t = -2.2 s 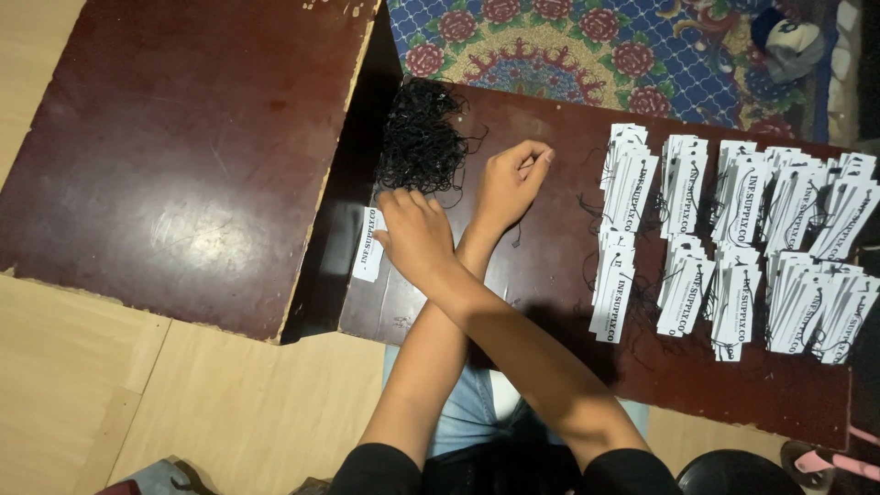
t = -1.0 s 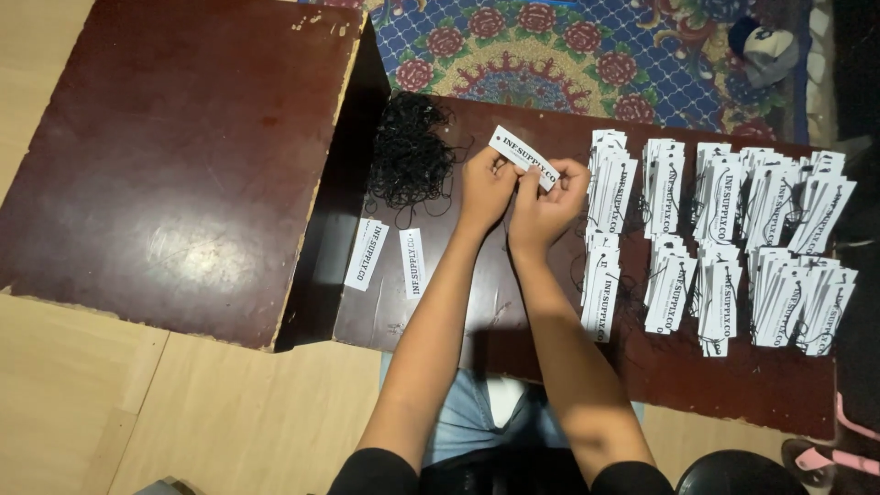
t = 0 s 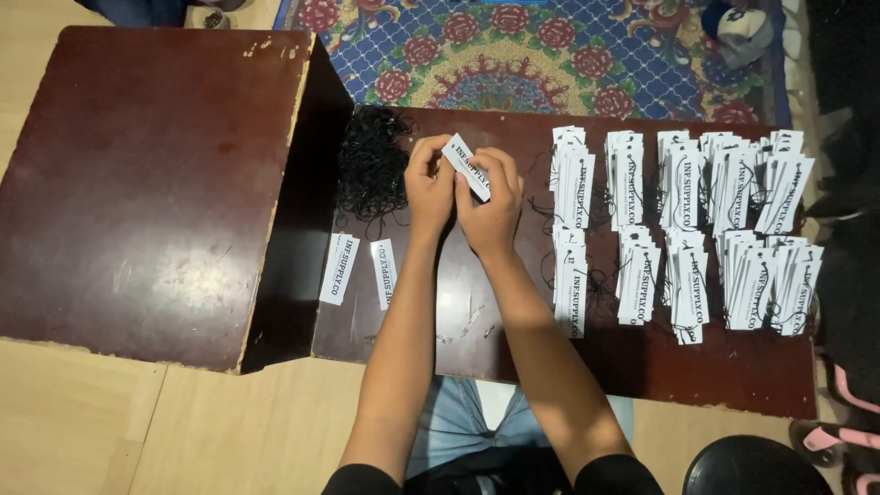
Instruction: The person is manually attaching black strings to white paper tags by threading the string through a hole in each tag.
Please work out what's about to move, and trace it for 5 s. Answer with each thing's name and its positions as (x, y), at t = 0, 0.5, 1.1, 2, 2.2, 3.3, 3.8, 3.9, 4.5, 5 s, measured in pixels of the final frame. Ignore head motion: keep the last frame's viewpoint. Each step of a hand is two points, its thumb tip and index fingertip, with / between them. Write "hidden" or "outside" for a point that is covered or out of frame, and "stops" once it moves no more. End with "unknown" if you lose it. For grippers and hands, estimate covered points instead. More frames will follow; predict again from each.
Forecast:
white paper tag: (467, 168) (478, 166) (479, 170) (464, 164) (450, 164) (467, 162) stops
thin black string: (444, 154) (464, 148) (466, 151) (457, 176) (454, 173) (466, 158) stops
left hand: (447, 151)/(456, 140) (463, 153)/(470, 143) (465, 155)/(475, 150) (447, 147)/(450, 146) (430, 144)/(433, 139) (451, 144)/(451, 131) (453, 144)/(453, 137) (455, 145)/(455, 135) stops
right hand: (460, 173)/(469, 164) (477, 174)/(478, 141) (475, 174)/(481, 141) (460, 204)/(455, 210) (470, 198)/(466, 198) (465, 180)/(478, 164) (463, 179)/(472, 163) stops

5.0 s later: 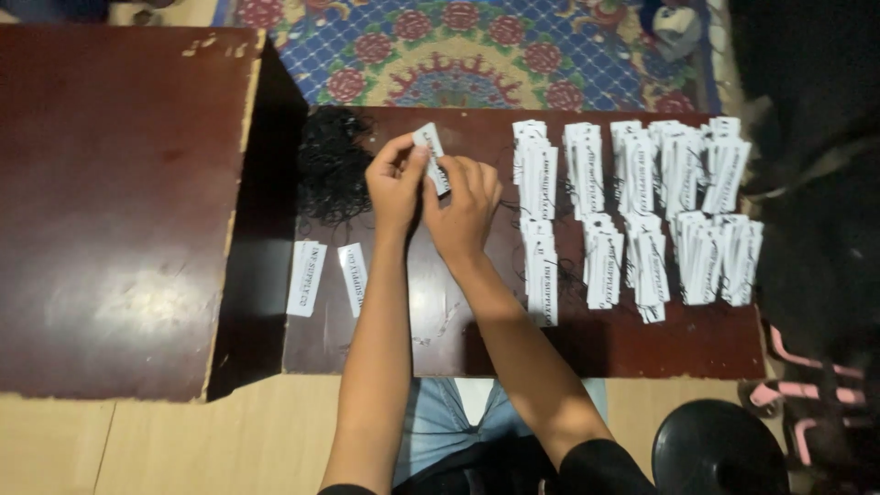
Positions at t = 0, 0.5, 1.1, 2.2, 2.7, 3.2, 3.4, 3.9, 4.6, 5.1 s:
white paper tag: (433, 158) (607, 96) (741, 137) (729, 176) stops
left hand: (423, 148)/(422, 137) (413, 139)/(434, 142) (429, 146)/(443, 148) (432, 145)/(440, 150) (354, 149)/(359, 140) (381, 167)/(372, 151) (368, 160)/(365, 147) (378, 157)/(370, 134) (409, 152)/(408, 158) (442, 170)/(440, 179)
right hand: (428, 178)/(437, 163) (576, 142)/(598, 123) (720, 164)/(748, 150) (575, 181)/(580, 177) (424, 206)/(417, 201) (419, 212)/(414, 209) (421, 212)/(415, 210) (418, 212)/(414, 209) (437, 194)/(442, 159) (443, 187)/(438, 184)

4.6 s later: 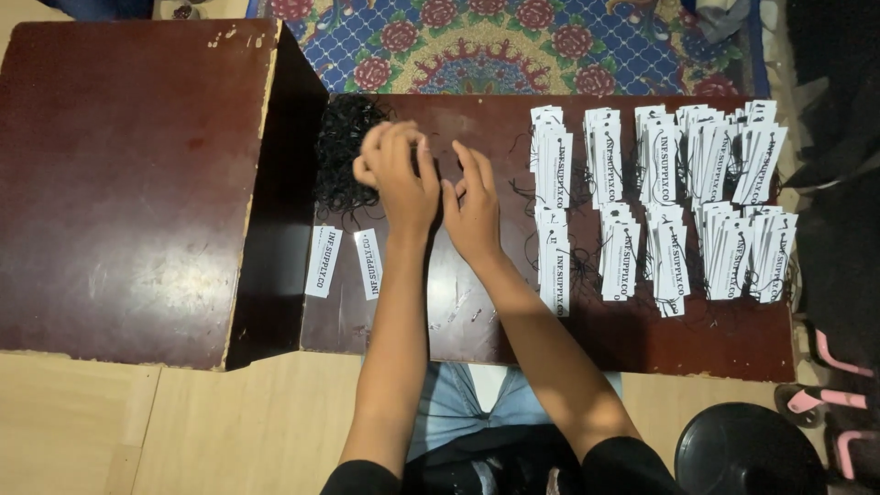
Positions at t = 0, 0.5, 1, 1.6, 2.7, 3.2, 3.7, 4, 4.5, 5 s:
tangled bundle of black strings: (351, 151) (356, 153) (366, 153) (367, 155) (369, 147) (371, 150) (361, 151) (362, 151) (362, 151) (370, 151)
left hand: (422, 139)/(422, 146) (455, 158)/(453, 167) (362, 139)/(380, 139) (344, 144)/(368, 146) (391, 161)/(373, 138) (368, 144)/(364, 117) (425, 149)/(436, 125) (430, 162)/(442, 130) (428, 162)/(429, 123) (414, 142)/(408, 124)
right hand: (451, 182)/(455, 147) (457, 175)/(452, 172) (484, 177)/(474, 188) (456, 182)/(457, 162) (433, 192)/(424, 182) (437, 186)/(429, 177) (447, 173)/(438, 150) (444, 173)/(434, 160) (441, 178)/(434, 166) (450, 172)/(450, 162)

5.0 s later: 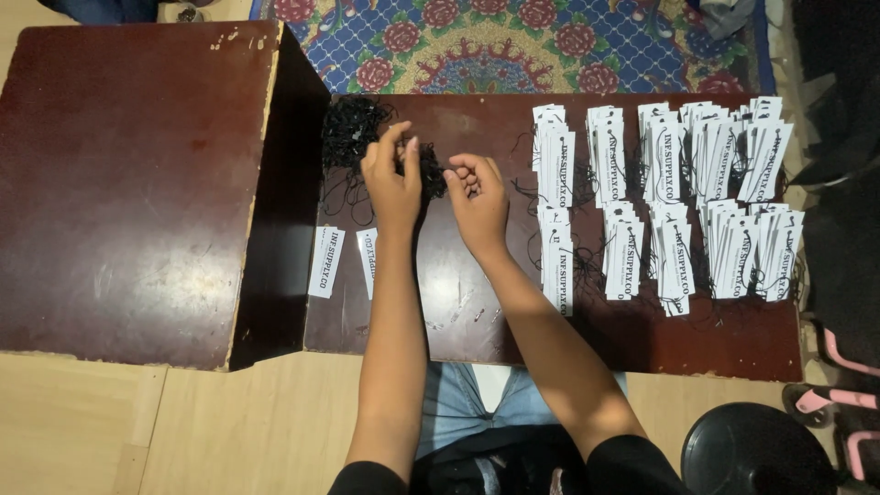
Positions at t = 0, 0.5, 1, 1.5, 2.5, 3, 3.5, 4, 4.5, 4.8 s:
thin black string: (444, 173) (454, 172) (459, 174) (477, 176) (468, 171) (518, 191) (463, 171) (477, 167) (465, 165) (479, 158)
left hand: (415, 142)/(409, 124) (433, 148)/(434, 173) (419, 146)/(420, 159) (399, 143)/(418, 175) (446, 144)/(460, 142) (405, 137)/(414, 135) (455, 146)/(465, 141) (472, 158)/(480, 168) (463, 157)/(467, 171) (471, 160)/(478, 160)
right hand: (451, 172)/(452, 162) (491, 171)/(477, 161) (509, 171)/(495, 165) (516, 174)/(495, 171) (487, 174)/(473, 178) (480, 189)/(469, 206) (479, 189)/(464, 187) (486, 175)/(485, 152) (472, 172)/(468, 166) (483, 164)/(482, 163)

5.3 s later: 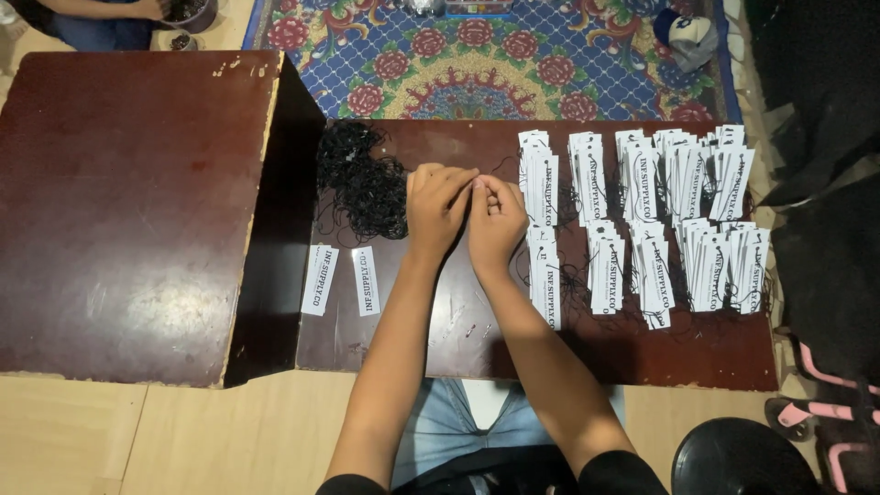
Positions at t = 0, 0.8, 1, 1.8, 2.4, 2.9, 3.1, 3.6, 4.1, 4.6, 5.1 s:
white paper tag: (366, 281) (366, 281) (366, 281) (366, 281) (366, 281) (366, 281) (366, 281) (343, 265) (323, 272) (326, 255) (326, 255)
white paper tag: (322, 281) (322, 281) (322, 281) (327, 263) (351, 245) (353, 253) (349, 248) (339, 256) (338, 256) (376, 233) (467, 181)
thin black string: (476, 175) (487, 169) (484, 170) (480, 170) (479, 178) (476, 176) (478, 176) (481, 171) (481, 172) (487, 171) (457, 182)
left hand: (472, 179)/(480, 170) (478, 183)/(473, 182) (476, 183)/(473, 183) (470, 180)/(469, 180) (472, 185)/(472, 185) (469, 183)/(469, 184) (471, 184)/(471, 185) (469, 183)/(469, 183) stops
right hand: (477, 183)/(477, 181) (394, 217)/(402, 215) (341, 270)/(346, 253) (332, 260)/(327, 238) (354, 254)/(358, 252) (344, 245)/(334, 243) (341, 257)/(339, 245) (333, 274)/(348, 254) (325, 256)/(327, 264) (378, 204)/(360, 220) (469, 179)/(479, 175)

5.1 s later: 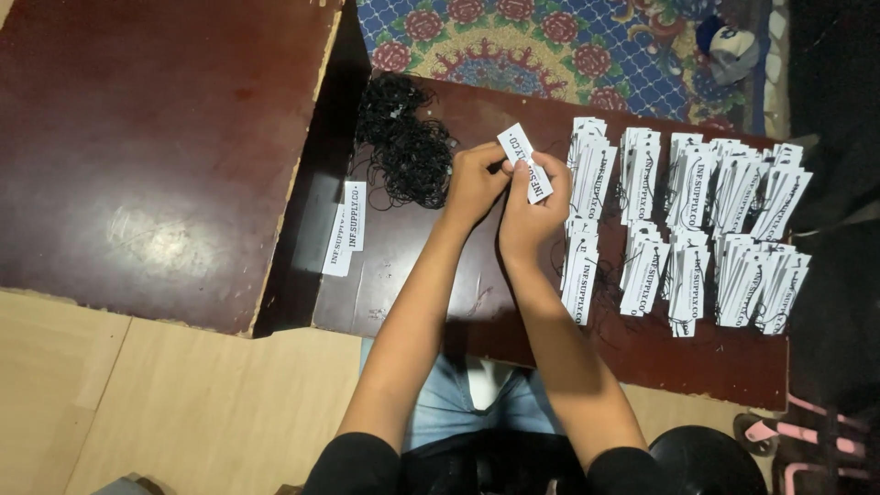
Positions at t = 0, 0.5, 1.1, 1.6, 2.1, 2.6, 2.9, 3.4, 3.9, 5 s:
white paper tag: (524, 162) (523, 161) (526, 167) (518, 166) (525, 166) (520, 188) (520, 185) (499, 154) (504, 158) (510, 164)
thin black string: (503, 161) (499, 142) (512, 144) (504, 144) (513, 146) (520, 158) (526, 158) (499, 165) (502, 162) (509, 154)
left hand: (518, 160)/(521, 159) (507, 144)/(511, 137) (510, 143)/(515, 136) (509, 147)/(513, 141) (513, 150)/(524, 139) (516, 157)/(523, 160) (514, 155)/(521, 159) (480, 130)/(486, 127) (488, 129)/(495, 127) (513, 141)/(510, 124)
right hand: (525, 160)/(537, 157) (506, 163)/(526, 157) (521, 170)/(532, 144) (515, 171)/(519, 143) (518, 170)/(527, 141) (525, 165)/(526, 160) (534, 165)/(529, 171) (518, 195)/(512, 199) (491, 173)/(514, 165) (503, 175)/(511, 166)

